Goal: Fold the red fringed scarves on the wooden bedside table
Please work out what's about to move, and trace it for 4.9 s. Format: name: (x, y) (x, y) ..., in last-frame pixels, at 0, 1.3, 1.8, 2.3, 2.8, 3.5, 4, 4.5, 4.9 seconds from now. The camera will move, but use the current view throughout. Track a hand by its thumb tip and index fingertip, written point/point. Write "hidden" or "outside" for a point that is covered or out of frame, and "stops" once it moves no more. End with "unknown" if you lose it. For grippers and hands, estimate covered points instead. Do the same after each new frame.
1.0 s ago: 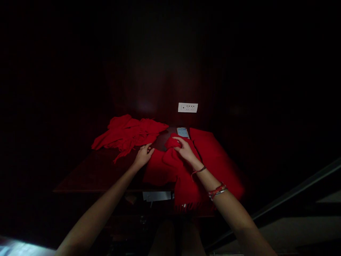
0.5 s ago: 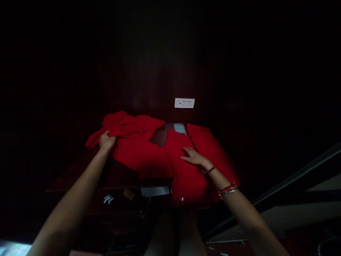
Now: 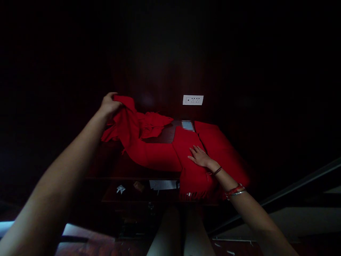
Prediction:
red fringed scarf: (168, 156) (201, 150) (197, 154) (185, 155) (175, 156) (175, 157) (175, 157) (178, 157) (178, 158)
left hand: (129, 103)/(124, 94) (181, 146)/(182, 138) (176, 128)/(176, 123) unknown
right hand: (188, 157)/(189, 149) (256, 111)/(263, 102) (203, 112)/(204, 107) (191, 143)/(191, 140) (178, 154)/(180, 149) (175, 153)/(178, 148) (179, 151)/(183, 148) (197, 151)/(201, 143) (197, 148)/(202, 142)

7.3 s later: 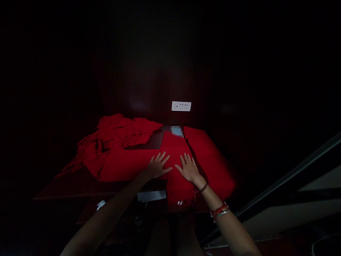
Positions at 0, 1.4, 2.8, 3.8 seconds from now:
red fringed scarf: (168, 165) (167, 163) (165, 161) (183, 166)
left hand: (171, 170)/(169, 156) (164, 162)/(163, 152) (155, 142)/(154, 128) (166, 147)/(167, 142)
right hand: (176, 165)/(181, 156) (175, 163)/(181, 155) (165, 136)/(166, 131) (188, 146)/(187, 142)

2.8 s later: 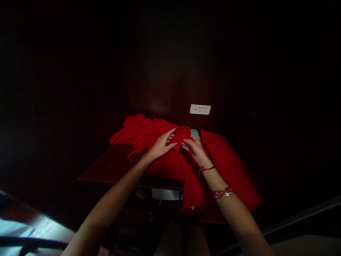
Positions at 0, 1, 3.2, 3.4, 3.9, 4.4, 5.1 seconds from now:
red fringed scarf: (184, 162) (200, 170) (203, 172) (204, 171) (203, 171) (204, 172) (204, 173)
left hand: (175, 143)/(175, 130) (183, 149)/(184, 144) (182, 150)/(183, 145) (182, 150)/(183, 145) (182, 150)/(184, 145) (192, 166)/(195, 158) (191, 174)/(196, 167)
right hand: (185, 139)/(186, 133) (205, 150)/(205, 146) (203, 157)/(200, 150) (191, 176)/(187, 166) (196, 174)/(190, 171) (206, 180)/(198, 176) (211, 174)/(205, 173)

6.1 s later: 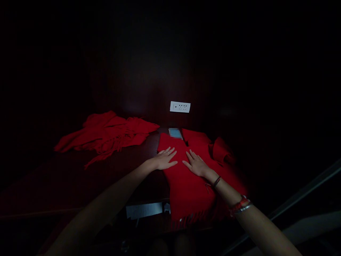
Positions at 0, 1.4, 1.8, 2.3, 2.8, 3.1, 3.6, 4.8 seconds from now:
red fringed scarf: (189, 173) (173, 175) stops
left hand: (179, 163)/(177, 152) (161, 168)/(166, 159) (164, 176)/(170, 162) (163, 182)/(171, 164) (169, 171)/(167, 155) (163, 160)/(159, 148) (160, 158)/(158, 145) (157, 164)/(156, 152)
right hand: (182, 161)/(186, 152) (178, 167)/(174, 159) (189, 170)/(184, 166) (196, 178)/(190, 175) (172, 166)/(175, 155) (171, 163)/(175, 150) (165, 162)/(169, 151) (171, 155)/(176, 154)

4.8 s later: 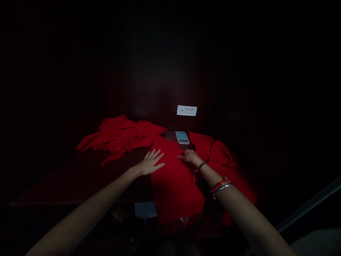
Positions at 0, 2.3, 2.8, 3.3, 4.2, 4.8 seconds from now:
red fringed scarf: (180, 176) (186, 164) (173, 167) (175, 159) (173, 171) (174, 177)
left hand: (164, 165)/(164, 154) (154, 157)/(153, 154) (133, 149)/(129, 148) unknown
right hand: (178, 157)/(183, 156) (198, 143)/(197, 141) (187, 155)/(188, 151) (187, 146)/(185, 144) (195, 179)/(195, 156) (194, 180)/(194, 163)

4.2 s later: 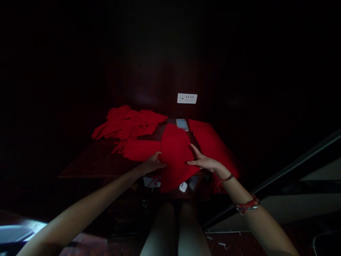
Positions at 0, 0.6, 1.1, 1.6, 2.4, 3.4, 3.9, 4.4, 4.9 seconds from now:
left hand: (167, 164)/(164, 155) (163, 158)/(163, 149) (168, 144)/(165, 136) (158, 137)/(160, 138) (158, 137)/(159, 138) (166, 128)/(165, 129) (168, 126)/(171, 119) (169, 127)/(168, 120) (163, 127)/(162, 123)
right hand: (188, 161)/(190, 143) (188, 161)/(190, 148) (186, 140)/(184, 130) unknown

